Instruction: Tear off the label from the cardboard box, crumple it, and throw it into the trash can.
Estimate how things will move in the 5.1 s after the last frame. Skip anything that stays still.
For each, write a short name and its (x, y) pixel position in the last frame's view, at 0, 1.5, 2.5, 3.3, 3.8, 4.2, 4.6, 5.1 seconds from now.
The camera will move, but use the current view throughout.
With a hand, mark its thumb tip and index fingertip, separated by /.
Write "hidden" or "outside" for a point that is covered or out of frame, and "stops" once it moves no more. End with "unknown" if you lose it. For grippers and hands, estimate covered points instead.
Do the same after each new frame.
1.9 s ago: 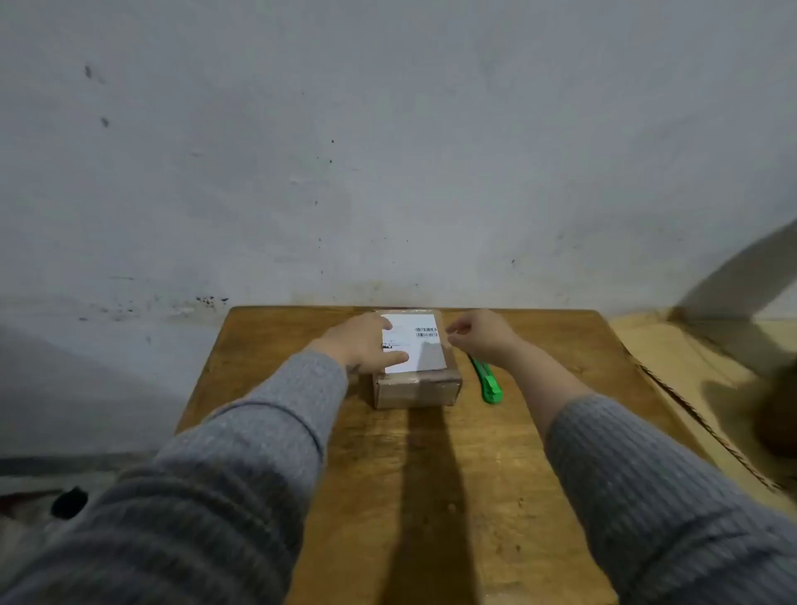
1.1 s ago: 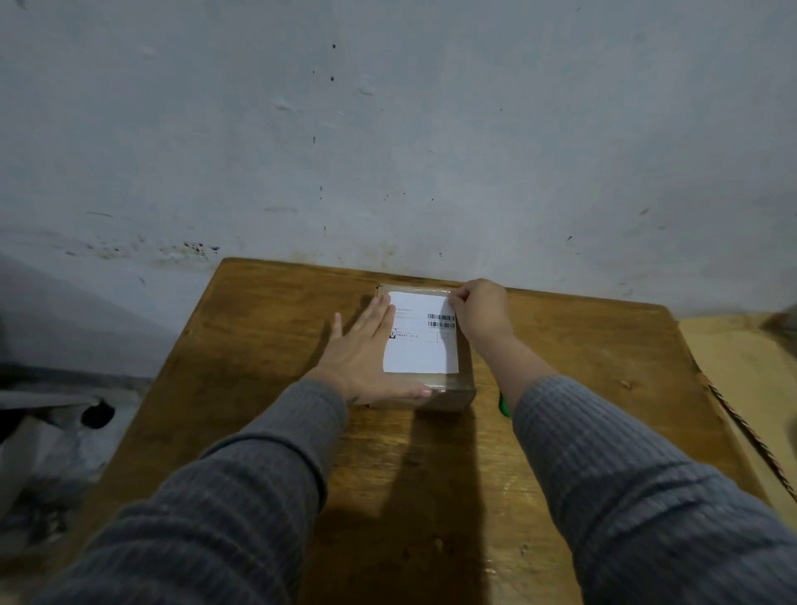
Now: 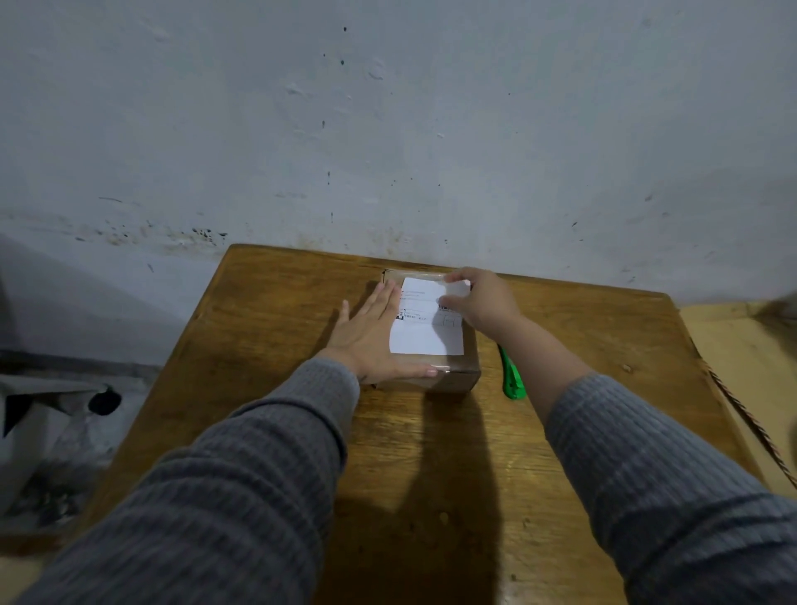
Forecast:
white shipping label: (428, 317) (471, 410) outside outside outside outside outside outside
small cardboard box: (427, 332) (416, 315) stops
left hand: (436, 372)/(397, 281) (462, 380)/(466, 356) outside outside outside outside outside outside
right hand: (440, 297)/(445, 275) (482, 403)/(494, 364) outside outside outside outside outside outside

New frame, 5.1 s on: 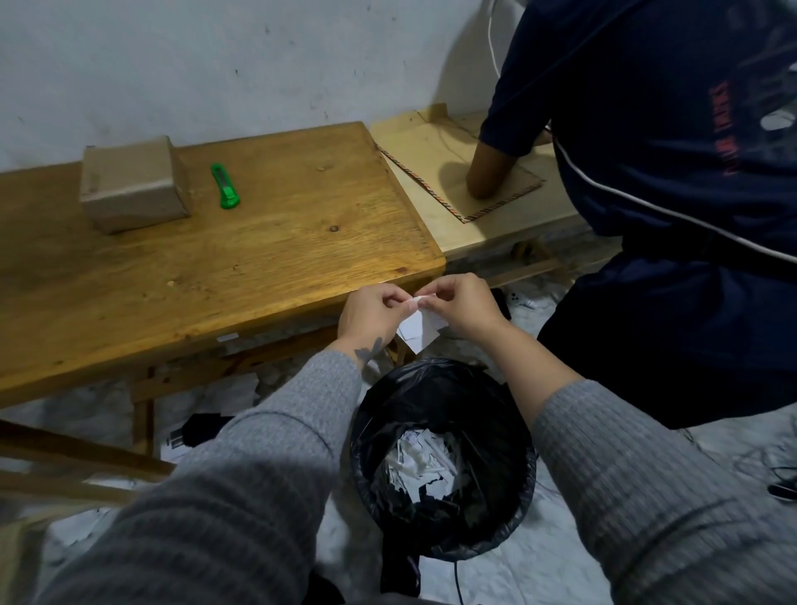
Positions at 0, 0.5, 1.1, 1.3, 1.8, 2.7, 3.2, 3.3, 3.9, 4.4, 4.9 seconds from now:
white shipping label: (420, 324) (427, 328) (455, 354) (463, 363) (455, 417) (447, 432) (451, 436) (452, 440) (454, 435) hidden hidden
left hand: (421, 299)/(418, 304) (423, 299)/(429, 306) (426, 331)/(431, 334) (455, 342)/(460, 344) (445, 415)/(446, 413) (447, 439)/(441, 422) (449, 426)/(447, 427) (447, 427)/(447, 431) (441, 427)/(440, 428) (439, 442)/(431, 425) (416, 338)/(416, 328)
right hand: (416, 299)/(415, 295) (429, 301)/(431, 305) (479, 338)/(479, 339) (467, 353)/(467, 350) (466, 411)/(463, 409) (470, 425)/(464, 403) (457, 425)/(470, 411) (456, 428)/(466, 413) (457, 446)/(469, 435) (466, 447)/(455, 421) (434, 334)/(425, 330)

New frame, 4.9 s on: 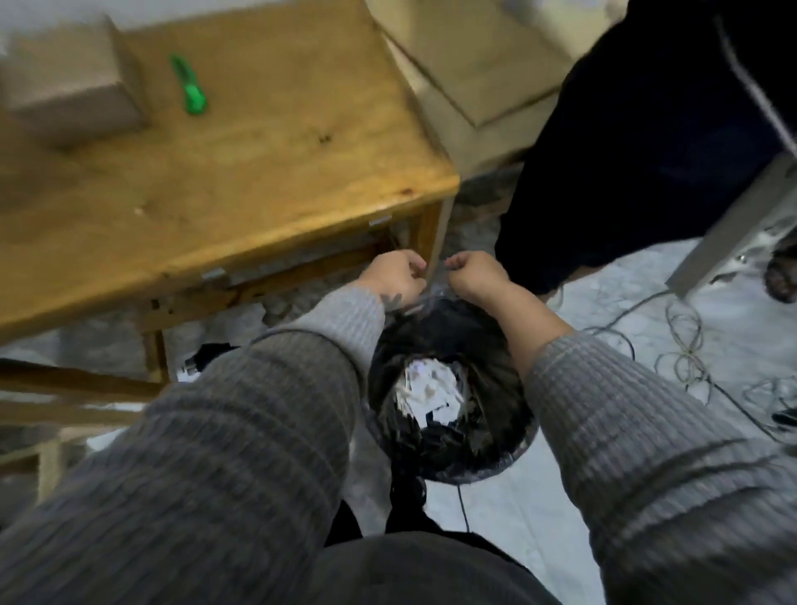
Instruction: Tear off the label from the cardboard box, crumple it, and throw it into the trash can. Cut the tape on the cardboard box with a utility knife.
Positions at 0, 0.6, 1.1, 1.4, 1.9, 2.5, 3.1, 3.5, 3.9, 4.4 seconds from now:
small cardboard box: (75, 81) (75, 81) (75, 81) (94, 87) stops
green utility knife: (188, 85) (188, 85) (205, 98) (217, 100) (169, 26) (109, 38) (97, 34) (96, 31) (152, 29) (136, 31)
left hand: (424, 279)/(424, 267) (174, 96)/(181, 92) (54, 71)/(28, 48) (67, 72)/(36, 50) (75, 79)/(44, 63) (71, 74)/(30, 50) (70, 74)/(30, 50) (71, 76)/(31, 52) (73, 76)/(32, 50) (77, 66)/(38, 46)
right hand: (445, 275)/(434, 270) (224, 77)/(219, 77) (185, 98)/(197, 92) (190, 97)/(207, 82) (133, 27)/(125, 4) (67, 5)/outside (55, 3)/outside outside outside outside

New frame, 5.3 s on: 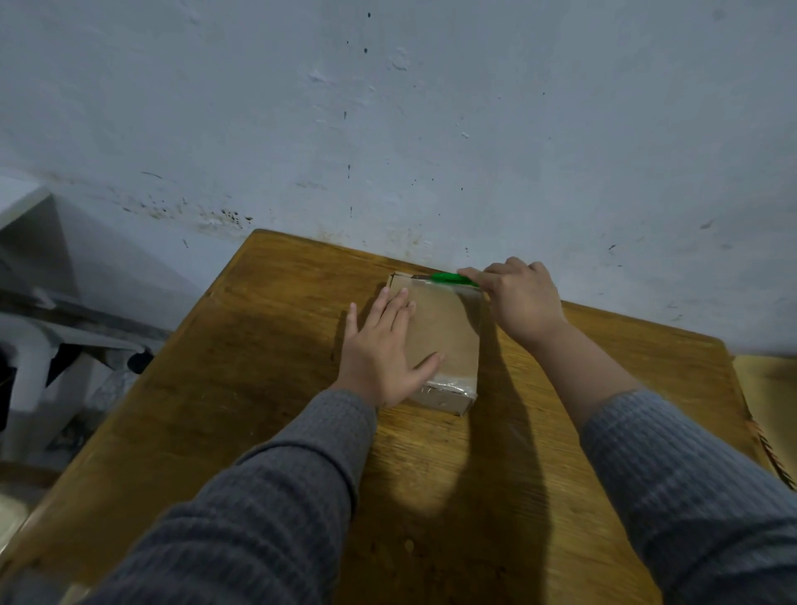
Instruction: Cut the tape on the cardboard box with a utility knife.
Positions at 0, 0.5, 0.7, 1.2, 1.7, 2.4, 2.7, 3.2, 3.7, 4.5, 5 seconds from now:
green utility knife: (461, 279) (497, 290) (519, 295) (490, 283) (493, 289) (534, 291) (506, 291) (493, 287) (521, 295) (465, 364) (435, 378)
left hand: (442, 349)/(410, 296) (443, 350)/(411, 295) (442, 350)/(412, 295) (443, 351)/(411, 297) (443, 351)/(411, 296) (451, 346)/(412, 292) (475, 364)/(441, 292) (475, 361)/(434, 290) (475, 362)/(435, 289) (393, 399)/(394, 315) (386, 392)/(391, 318)
right hand: (490, 281)/(463, 257) (532, 295)/(501, 270) (558, 305)/(525, 278) (521, 285)/(492, 263) (527, 296)/(498, 267) (557, 298)/(538, 274) (533, 294)/(508, 272) (524, 293)/(497, 267) (557, 306)/(526, 276) (492, 375)/(468, 339) (467, 384)/(437, 356)

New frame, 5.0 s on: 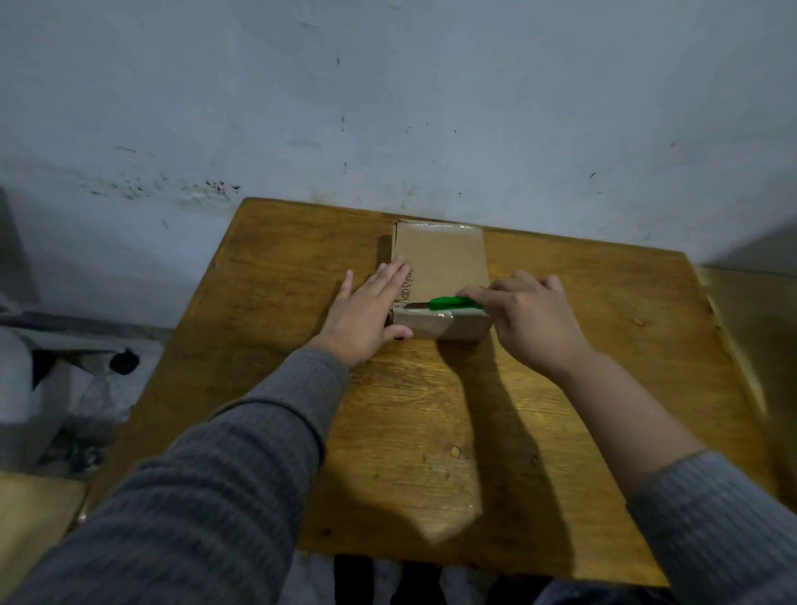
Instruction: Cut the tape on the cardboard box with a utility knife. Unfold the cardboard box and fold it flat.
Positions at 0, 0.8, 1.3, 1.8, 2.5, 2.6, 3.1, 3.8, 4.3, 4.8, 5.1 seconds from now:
green utility knife: (461, 303) (449, 300) (461, 300) (473, 306) (456, 304) (468, 305) (477, 303) (551, 316) (607, 320) (610, 313) (596, 313)
left hand: (411, 328)/(407, 260) (408, 331)/(406, 259) (407, 328)/(407, 260) (418, 332)/(413, 257) (416, 334)/(413, 257) (414, 334)/(413, 258) (444, 333)/(441, 255) (443, 330)/(443, 256) (472, 328)/(458, 247) stops
right hand: (491, 303)/(459, 284) (470, 293)/(444, 278) (490, 298)/(460, 277) (498, 305)/(472, 281) (481, 297)/(453, 280) (493, 303)/(464, 281) (502, 301)/(474, 280) (579, 317)/(550, 299) (613, 314)/(609, 292) (600, 319)/(620, 310) (597, 321)/(610, 308)

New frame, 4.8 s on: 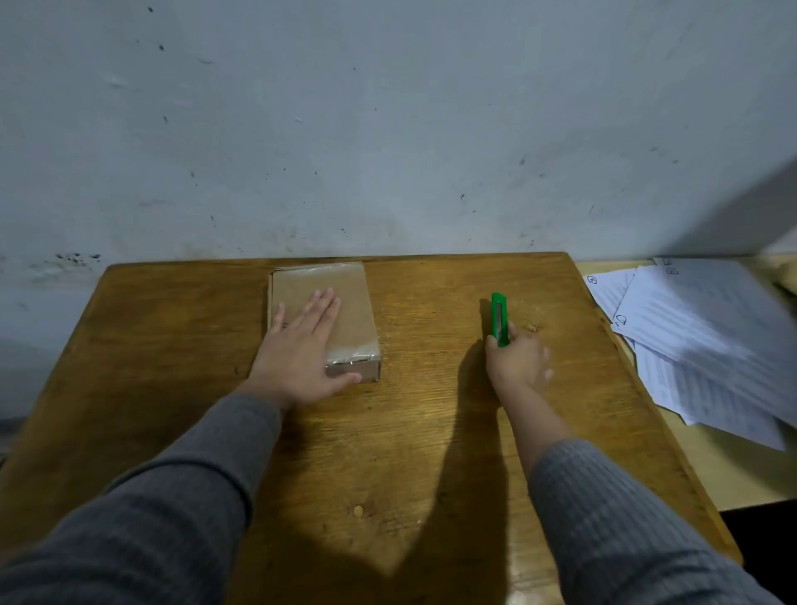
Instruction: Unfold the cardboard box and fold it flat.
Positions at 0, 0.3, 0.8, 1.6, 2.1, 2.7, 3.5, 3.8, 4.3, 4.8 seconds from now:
small cardboard box: (323, 323) (322, 323) (322, 326) (320, 323) (323, 316) (318, 318) (314, 321) (306, 323) (308, 344) (306, 359)
left hand: (365, 369)/(338, 288) (364, 368)/(337, 289) (374, 365)/(330, 290) (291, 326)/(267, 287) (323, 346)/(320, 292) (353, 347)/(336, 282) (348, 348)/(329, 280) (307, 363)/(253, 272) (306, 390)/(245, 292) (303, 400)/(243, 307)
right hand: (493, 335)/(511, 322) (491, 337)/(503, 320) (395, 314)/(401, 287) (328, 331)/(346, 296) (365, 322)/(407, 294) (373, 305)/(374, 283) (386, 311)/(384, 292) (340, 341)/(357, 296) (338, 361)/(363, 308) (335, 387)/(351, 340)

